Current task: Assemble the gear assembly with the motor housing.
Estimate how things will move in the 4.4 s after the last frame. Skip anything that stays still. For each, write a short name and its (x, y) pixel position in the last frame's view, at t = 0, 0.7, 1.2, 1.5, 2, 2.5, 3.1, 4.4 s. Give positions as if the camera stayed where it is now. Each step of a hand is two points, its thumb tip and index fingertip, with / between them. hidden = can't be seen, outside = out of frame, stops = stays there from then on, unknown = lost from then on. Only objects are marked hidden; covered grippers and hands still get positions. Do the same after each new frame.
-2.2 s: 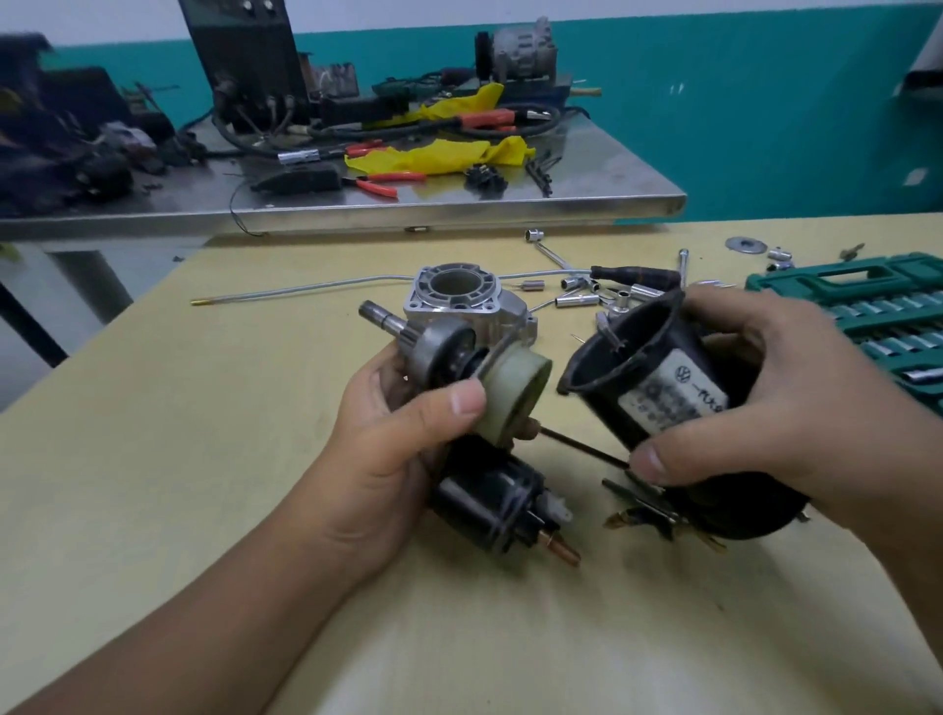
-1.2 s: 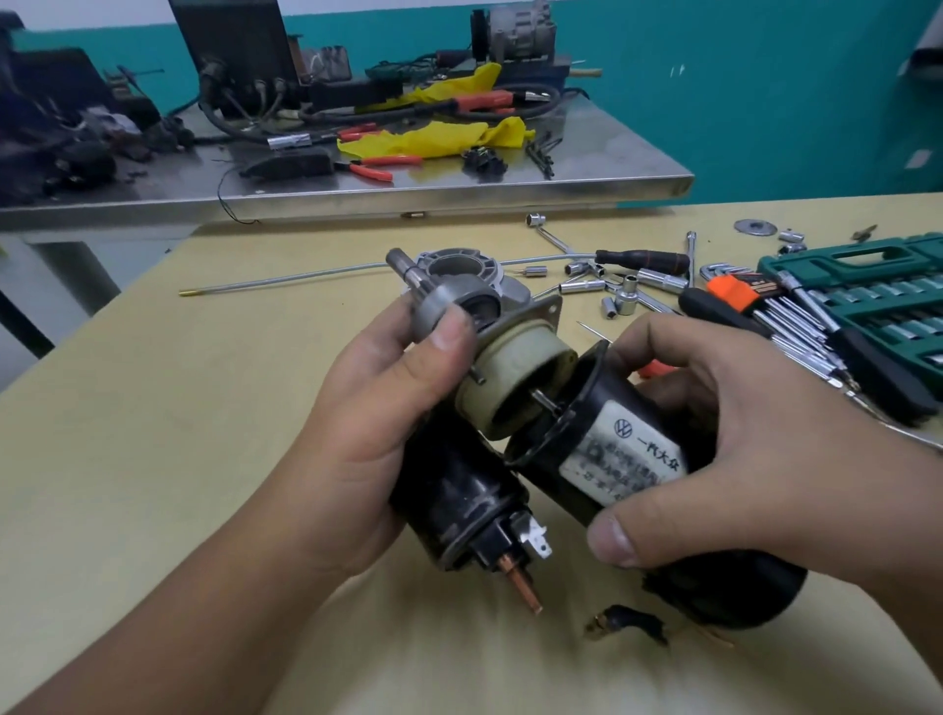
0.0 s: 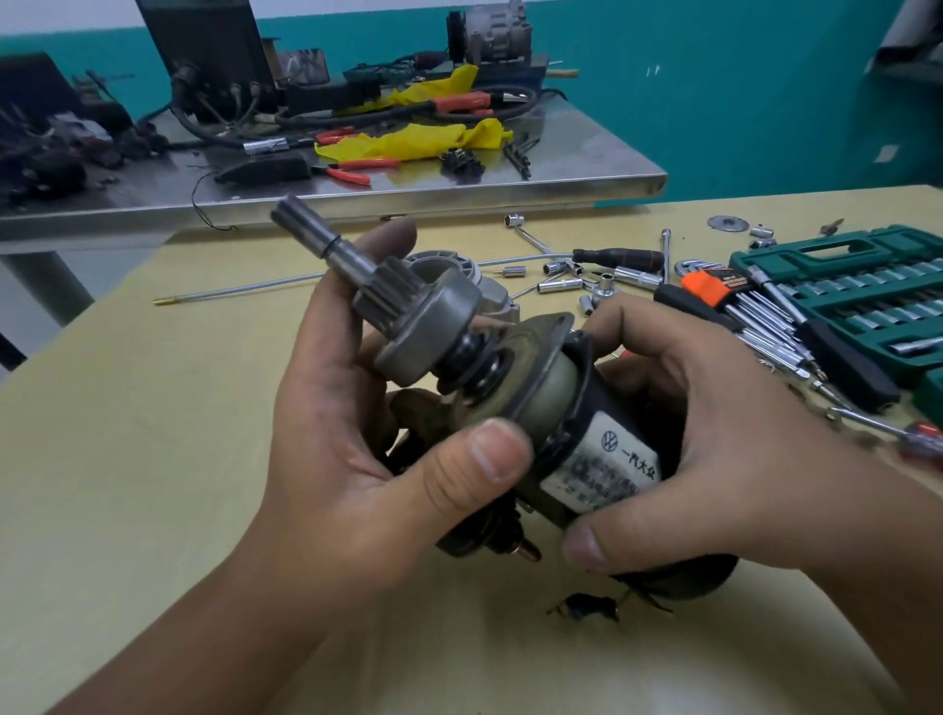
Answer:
pinion gear assembly with solenoid: (457, 376) (470, 379) (475, 358) (448, 317) (511, 337) (511, 356) (524, 367) (458, 401)
black cylindrical motor housing: (619, 472) (622, 469) (614, 456) (551, 471) (540, 474) (544, 494) (549, 490) (536, 535)
left hand: (516, 402)/(423, 235) (563, 434)/(449, 231) (546, 437)/(452, 212) (463, 401)/(412, 166) (499, 428)/(469, 318) (539, 420)/(485, 271) (427, 361)/(501, 320) (551, 546)/(524, 330)
right hand: (646, 493)/(621, 334) (569, 530)/(574, 374) (548, 513)/(566, 364) (492, 497)/(537, 320) (483, 463)/(561, 298) (589, 329)/(510, 310) (590, 322)/(536, 293) (523, 374)/(480, 314)

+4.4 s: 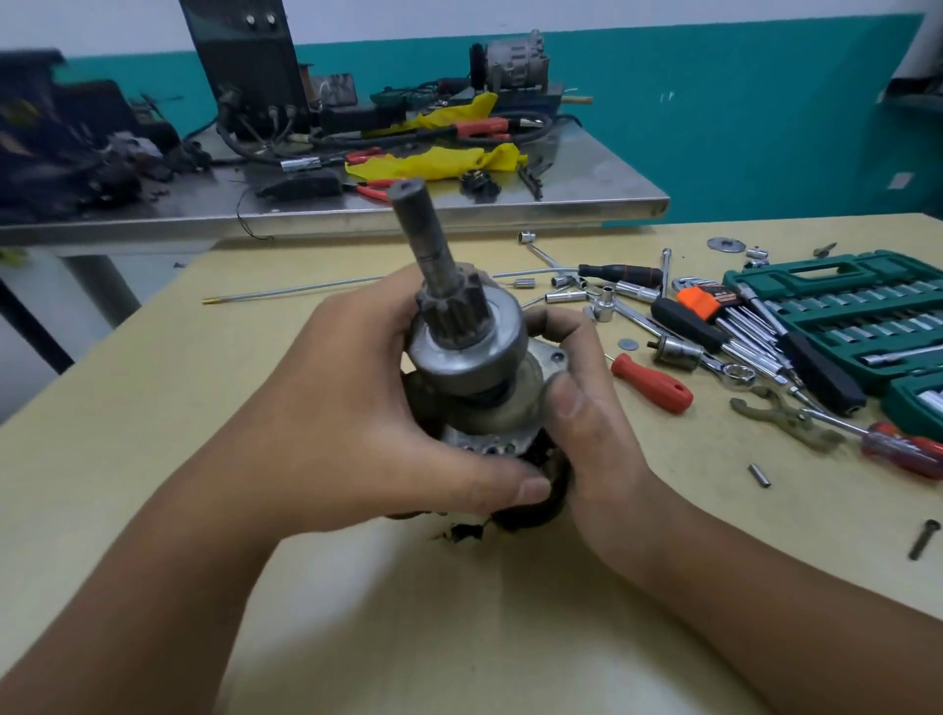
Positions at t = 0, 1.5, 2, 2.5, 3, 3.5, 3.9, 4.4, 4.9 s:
pinion gear assembly with solenoid: (474, 369) (378, 375) (412, 362) (466, 296) (400, 319) (415, 330) (437, 342) (444, 346) (448, 337)
black cylindrical motor housing: (530, 479) (475, 438) (510, 425) (541, 412) (512, 426) (518, 432) (531, 433) (533, 418) (551, 415)
left hand: (539, 474)/(525, 319) (418, 426)/(434, 341) (453, 429)/(440, 316) (519, 376)/(439, 193) (442, 328)/(414, 242) (461, 336)/(426, 257) (483, 341)/(450, 272) (477, 341)/(448, 252) (472, 379)/(438, 256)
right hand: (522, 348)/(492, 311) (443, 500)/(485, 407) (468, 495)/(482, 401) (521, 418)/(503, 379) (486, 455)/(479, 399) (491, 464)/(479, 407) (497, 453)/(487, 396) (501, 463)/(500, 377) (519, 455)/(501, 377)

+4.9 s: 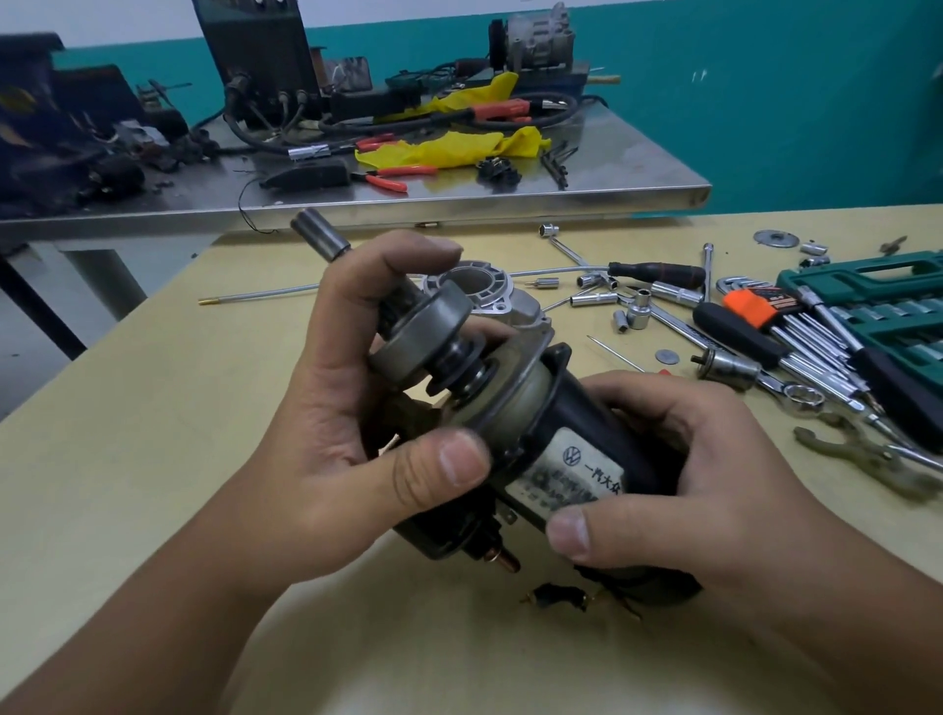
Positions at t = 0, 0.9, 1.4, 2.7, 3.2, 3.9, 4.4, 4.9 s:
pinion gear assembly with solenoid: (454, 383) (446, 379) (455, 388) (455, 394) (466, 401) (400, 368) (403, 407) (412, 415)
black cylindrical motor housing: (589, 479) (592, 478) (589, 472) (602, 483) (608, 481) (591, 465) (586, 464) (575, 463)
left hand: (486, 448)/(443, 269) (462, 413)/(452, 300) (482, 415)/(472, 302) (527, 423)/(473, 310) (518, 447)/(498, 314) (425, 396)/(396, 254) (368, 324)/(417, 256) (377, 354)/(415, 270)
right hand: (548, 541)/(523, 420) (574, 527)/(530, 446) (556, 529)/(525, 420) (568, 540)/(524, 426) (574, 545)/(525, 422) (584, 546)/(536, 405) (595, 560)/(534, 394) (583, 566)/(529, 400)

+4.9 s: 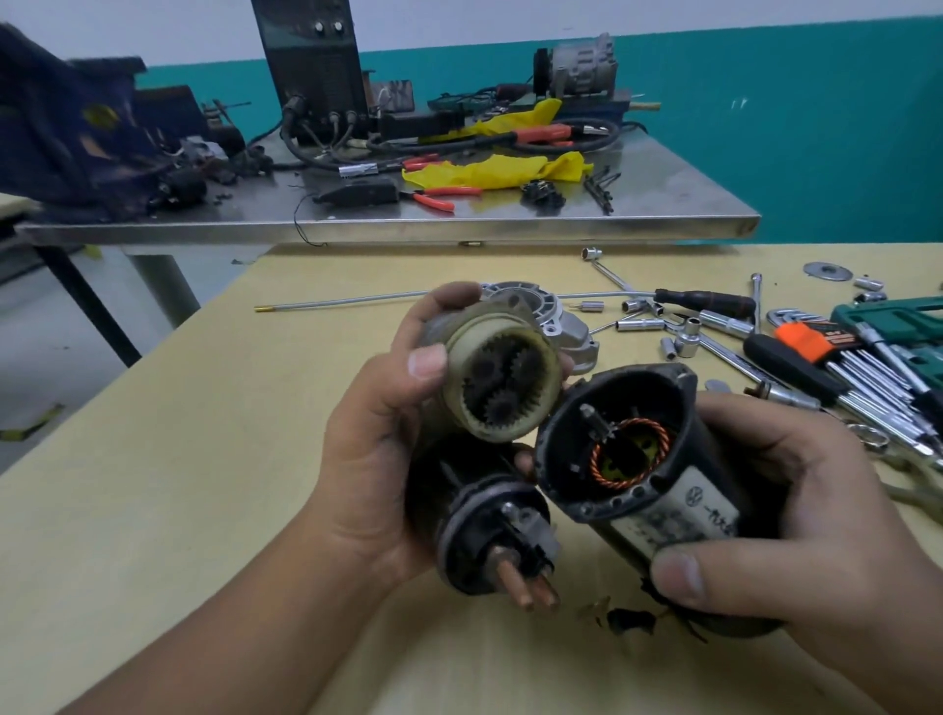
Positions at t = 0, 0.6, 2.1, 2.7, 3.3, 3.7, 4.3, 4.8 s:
pinion gear assembly with solenoid: (489, 435) (534, 413) (678, 432) (646, 495) (720, 464) (682, 435) (731, 462) (705, 455)
black cylindrical motor housing: (660, 494) (680, 516) (660, 564) (655, 586) (666, 571) (709, 619) (686, 590) (677, 575)
left hand: (474, 376)/(490, 294) (607, 453)/(540, 296) (770, 553)/(586, 29) (703, 648)/(725, 441) (781, 608)/(780, 428) (798, 512)/(751, 451) (727, 511)/(617, 429) (695, 489)/(593, 409)
right hand: (674, 598)/(607, 427) (644, 600)/(598, 441) (568, 572)/(625, 430) (558, 590)/(562, 434) (585, 565)/(588, 444) (772, 502)/(633, 387) (746, 464)/(624, 395) (762, 469)/(633, 379)

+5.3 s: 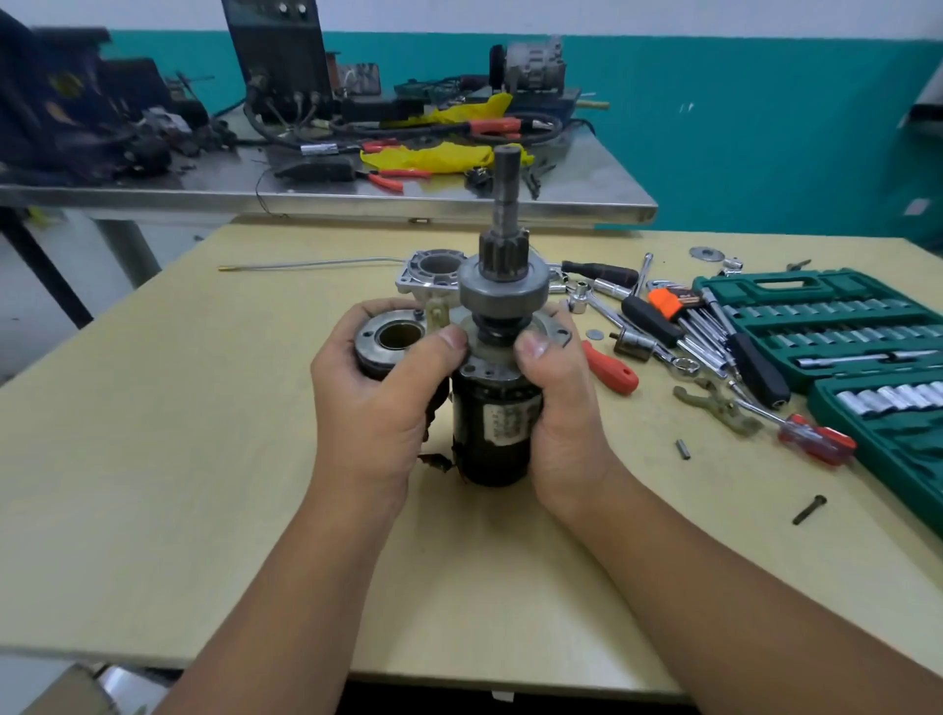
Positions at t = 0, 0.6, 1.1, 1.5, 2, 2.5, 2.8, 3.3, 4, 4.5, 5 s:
pinion gear assembly with solenoid: (479, 324) (421, 338) (360, 321) (396, 311) (413, 263) (398, 256) (393, 243) (406, 263) (410, 264) (405, 269) (389, 269)
black cylindrical motor housing: (495, 422) (466, 410) (406, 358) (440, 345) (387, 341) (380, 349) (385, 343) (387, 352) (386, 350) (385, 354) (374, 351)
left hand: (455, 337)/(429, 315) (445, 394)/(455, 328) (333, 326)/(371, 288) (419, 292)/(437, 286) (409, 245)/(406, 231) (420, 328)/(413, 271) (432, 334)/(417, 272) (418, 316)/(413, 268) (386, 261)/(412, 256) (366, 274)/(397, 239) (347, 266)/(382, 244)
right hand: (498, 334)/(484, 316) (418, 434)/(435, 336) (370, 400)/(392, 318) (409, 385)/(411, 333) (380, 312)/(429, 246) (407, 295)/(413, 249) (397, 273)/(413, 236) (413, 263)/(428, 235) (411, 285)/(422, 255) (444, 254)/(432, 260) (428, 266)/(418, 264)

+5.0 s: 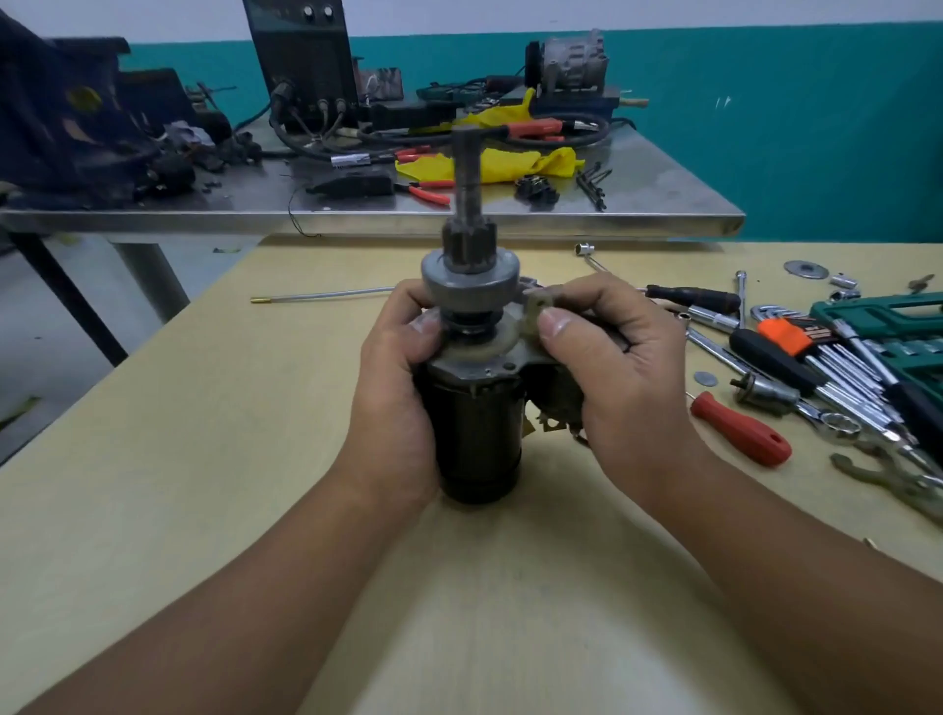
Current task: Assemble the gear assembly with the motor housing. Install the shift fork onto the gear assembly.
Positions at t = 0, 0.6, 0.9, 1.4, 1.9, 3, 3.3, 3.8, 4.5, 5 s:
pinion gear assembly with solenoid: (494, 324) (478, 325) (496, 321) (494, 322) (525, 304) (433, 309) (491, 329) (513, 326) (511, 324) (562, 334)
black cylindrical motor housing: (476, 435) (471, 435) (477, 432) (482, 436) (522, 409) (393, 400) (409, 396) (427, 376) (423, 377) (483, 370)
olive plastic shift fork: (893, 484) (893, 484) (893, 484) (893, 484) (893, 484) (857, 452) (856, 452) (854, 452) (854, 452) hidden
metal solenoid plunger: (768, 394) (768, 394) (768, 394) (768, 394) (768, 394) (768, 394) (766, 404) (906, 312) outside (885, 415)
left hand: (442, 325)/(480, 290) (430, 327)/(467, 285) (443, 333)/(493, 279) (464, 333)/(488, 287) (494, 324)/(526, 268) (374, 303)/(424, 261) (445, 307)/(478, 286) (478, 279)/(504, 282) (484, 278)/(469, 264) (541, 300)/(529, 269)
right hand: (546, 321)/(532, 318) (531, 298)/(518, 294) (573, 382)/(553, 317) (534, 444)/(546, 342) (867, 460)/(902, 437) (826, 439)/(830, 410) (761, 402)/(746, 378) (887, 315)/(884, 322) (942, 363)/outside (809, 447)/(849, 429)

